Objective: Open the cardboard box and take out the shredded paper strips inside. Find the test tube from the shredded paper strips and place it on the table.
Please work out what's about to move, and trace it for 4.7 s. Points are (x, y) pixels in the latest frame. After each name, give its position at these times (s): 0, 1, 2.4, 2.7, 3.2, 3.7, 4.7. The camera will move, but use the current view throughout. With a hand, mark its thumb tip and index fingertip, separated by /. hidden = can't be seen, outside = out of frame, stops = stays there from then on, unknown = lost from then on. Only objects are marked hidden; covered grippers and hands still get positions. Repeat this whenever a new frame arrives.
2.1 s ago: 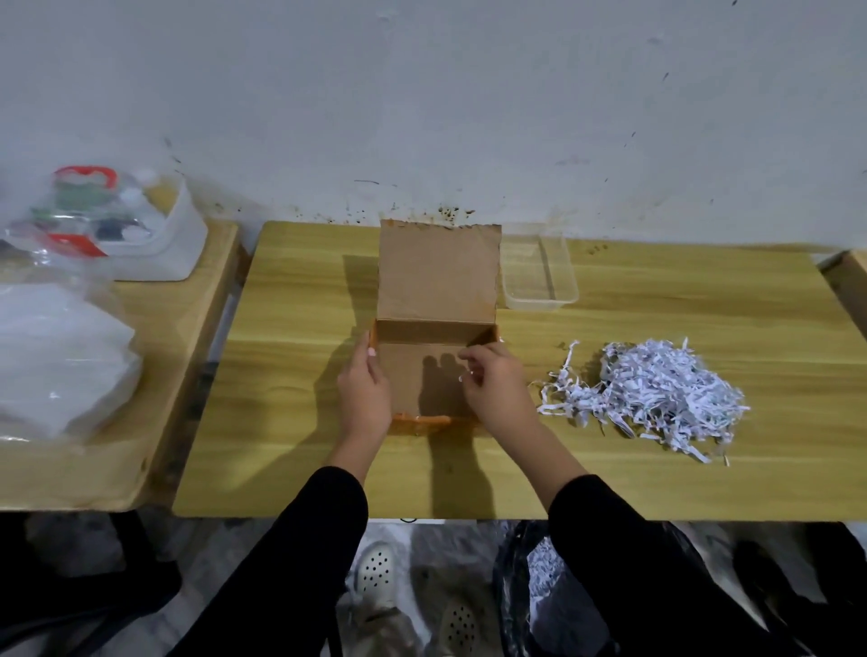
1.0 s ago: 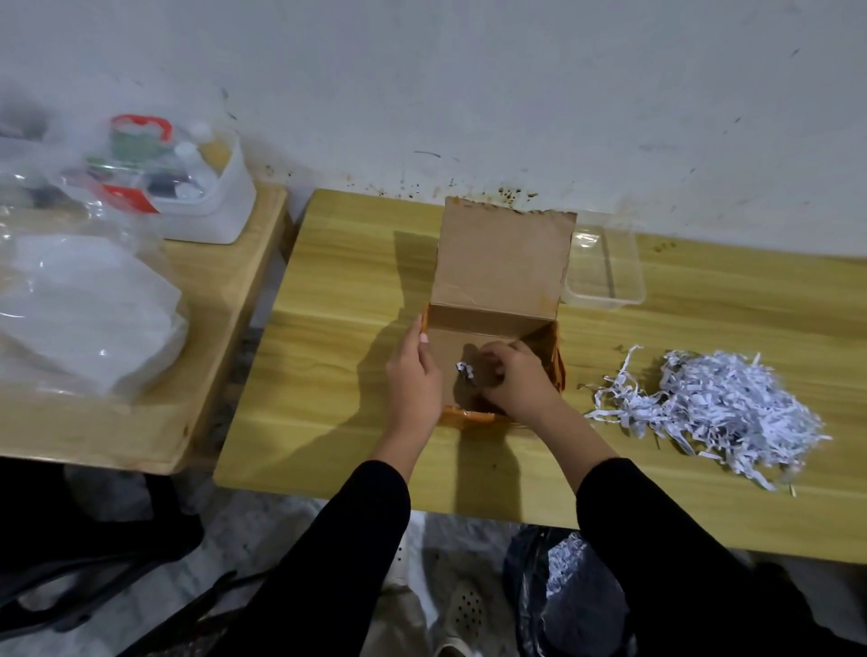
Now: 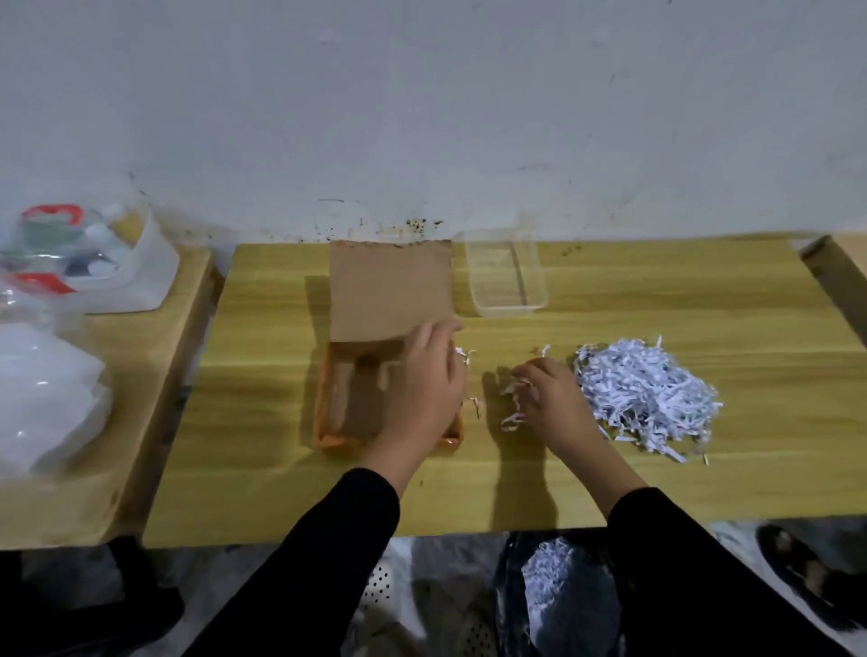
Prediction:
open cardboard box: (389, 363) (358, 353) stops
pile of shredded white paper: (643, 393) (665, 390) (629, 357) (613, 361) (590, 353) (590, 358) (595, 358)
teal test tubes on cardboard backing: hidden hidden hidden (648, 368) (633, 374) (669, 352) (599, 262)
teal test tubes on cardboard backing: hidden hidden (723, 388) (731, 401) (748, 396) stops
left hand: (443, 347)/(454, 318) (547, 357)/(551, 343) (684, 359)/(696, 352) (641, 339)/(653, 322) (605, 350)/(606, 330) (612, 350)/(611, 332) (620, 350)/(611, 336)
right hand: (525, 393)/(515, 378) (610, 394)/(599, 364) (717, 385)/(703, 372) (741, 411)/(729, 399) (657, 388)/(638, 350) (662, 369)/(679, 346) (680, 307)/(681, 297)

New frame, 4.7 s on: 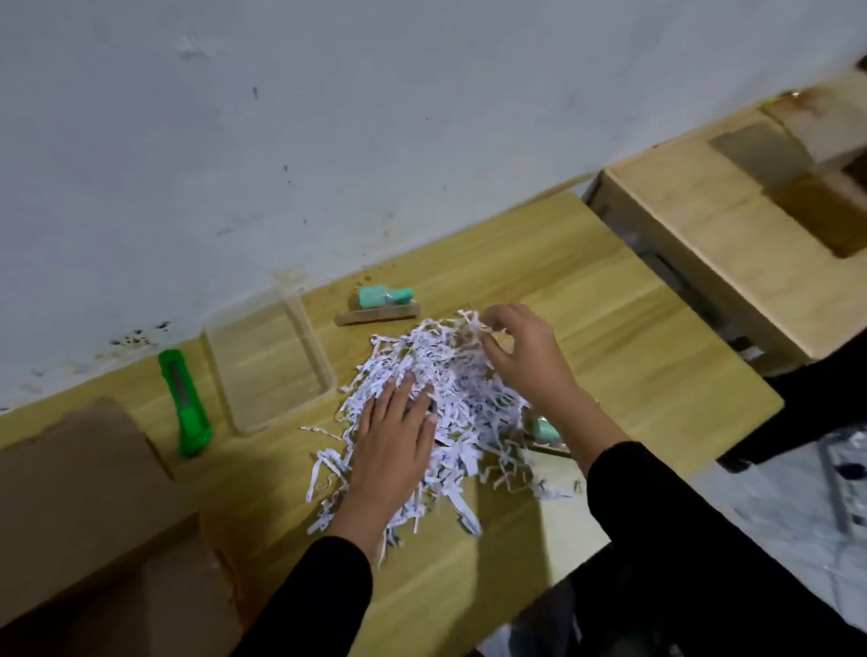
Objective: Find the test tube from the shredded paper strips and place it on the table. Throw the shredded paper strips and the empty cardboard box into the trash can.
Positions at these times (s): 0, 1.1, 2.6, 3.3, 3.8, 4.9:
pile of shredded white paper: (427, 406) (424, 403) (440, 421) (443, 450) (447, 440) (445, 455)
teal test tubes on cardboard backing: (547, 435) (580, 410) (382, 346) stops
left hand: (432, 415)/(429, 382) (433, 436)/(429, 405) (427, 449)/(400, 403) (433, 535)/(380, 469) (456, 582)/(358, 454) (420, 527)/(432, 478)
right hand: (480, 330)/(478, 316) (566, 422)/(575, 375) (485, 405)/(485, 363) (554, 522)/(559, 448) (534, 566)/(571, 422) (490, 495)/(456, 452)

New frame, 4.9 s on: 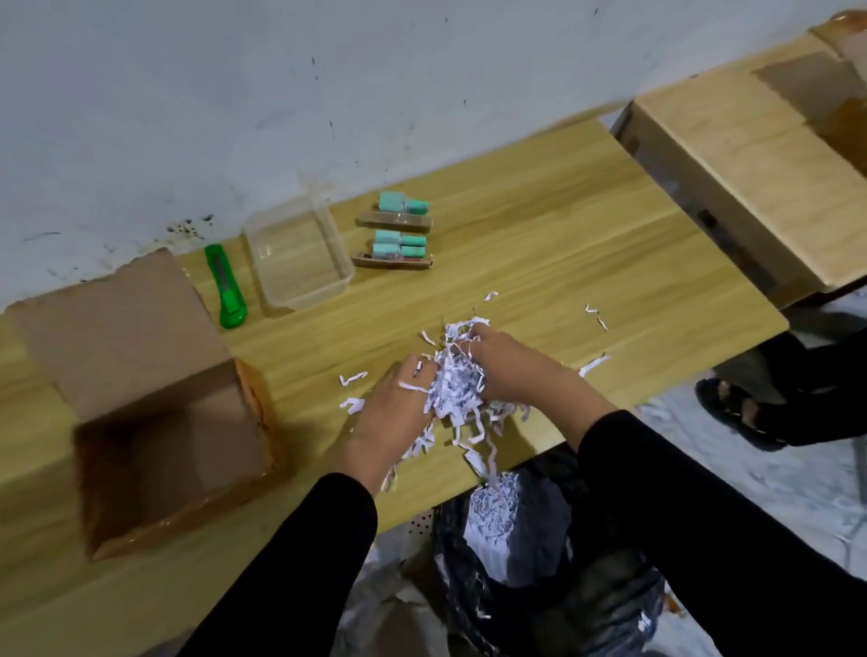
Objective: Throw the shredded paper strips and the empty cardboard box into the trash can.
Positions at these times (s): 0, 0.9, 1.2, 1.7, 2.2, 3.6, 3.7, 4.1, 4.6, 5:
pile of shredded white paper: (457, 383) (602, 500) (579, 507) (499, 518) stops
white paper strip scraps: (596, 318) (596, 318) (596, 318) (596, 318) hidden (433, 396) (442, 407) (541, 440) (613, 527) hidden
left hand: (420, 400)/(434, 363) (670, 580)/(687, 516) (634, 566)/(648, 505) (533, 411)/(506, 362) (419, 387)/(371, 349) (384, 384)/(371, 353) (385, 389)/(372, 358) (421, 410)/(402, 377) (453, 423)/(433, 384) (418, 399)/(398, 353)
right hand: (485, 380)/(458, 346) (713, 618)/(721, 564) (682, 617)/(684, 519) (602, 414)/(628, 349) (548, 334)/(576, 296) (446, 397)/(438, 388) (455, 412)/(447, 402) (559, 448)/(546, 441) (622, 531)/(622, 515) (547, 451)/(553, 424)

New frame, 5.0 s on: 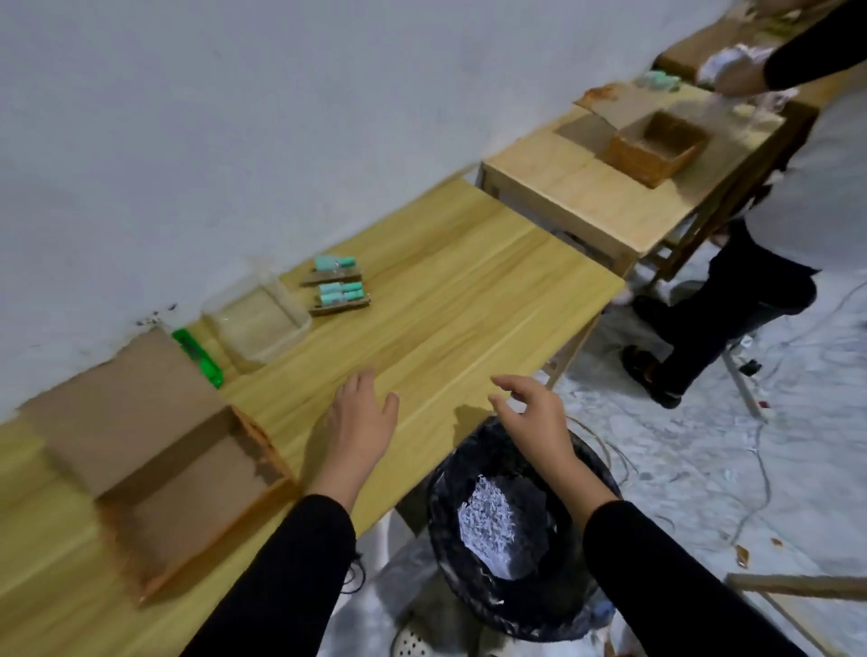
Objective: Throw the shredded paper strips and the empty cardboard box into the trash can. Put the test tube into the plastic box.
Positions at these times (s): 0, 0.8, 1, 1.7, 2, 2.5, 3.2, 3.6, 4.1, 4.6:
open cardboard box: (169, 467) (203, 443) (303, 389) (614, 476) (570, 491) (546, 510) hidden hidden hidden hidden
teal test tubes on cardboard backing: (333, 268) (333, 268) (333, 268) (333, 268) (333, 268) (333, 268) (333, 268) (333, 268) (323, 264) (323, 253)
teal test tubes on cardboard backing: (341, 295) (341, 295) (341, 295) (341, 295) (341, 295) (341, 295) (341, 295) (334, 299) (328, 286) (323, 273)
left hand: (389, 385)/(366, 360) (150, 529)/(122, 508) (252, 455)/(230, 425) (567, 482)/(558, 451) (538, 497)/(514, 475) (555, 469)/(538, 439) (253, 318)/(223, 314) (238, 325)/(208, 322) (232, 327)/(208, 315) (235, 326)/(211, 313)
right hand: (489, 392)/(489, 376) (285, 448)/(278, 405) (379, 410)/(378, 367) (669, 521)/(670, 490) (616, 539)/(620, 514) (585, 486)/(598, 460) (373, 313)/(384, 275) (325, 321)/(328, 250) (316, 297)/(327, 246) (305, 282)/(330, 240)

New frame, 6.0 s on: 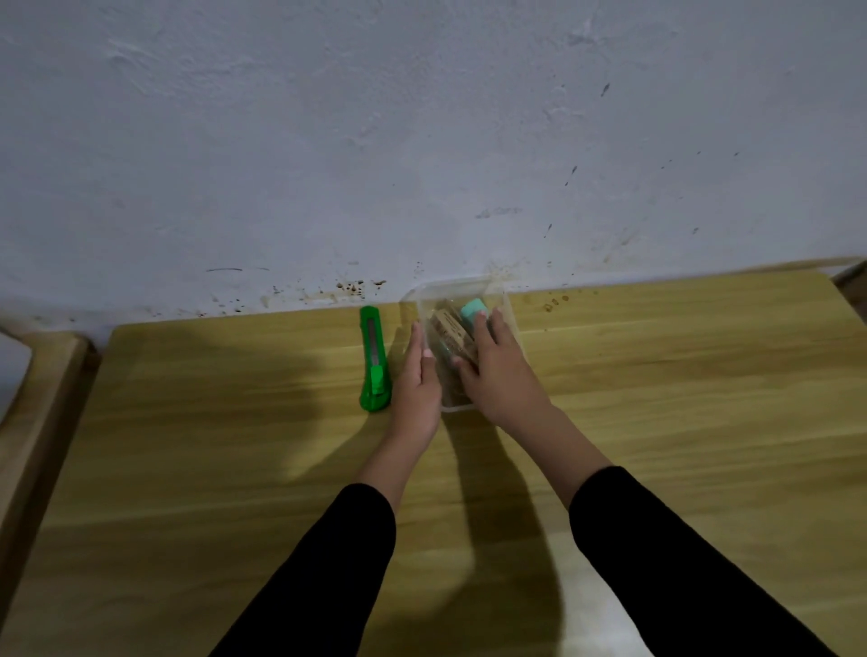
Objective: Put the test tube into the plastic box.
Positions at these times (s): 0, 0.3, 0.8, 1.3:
right hand: (456, 353)/(479, 305) (469, 349)/(484, 303) (463, 341)/(479, 299) (472, 340)/(483, 301)

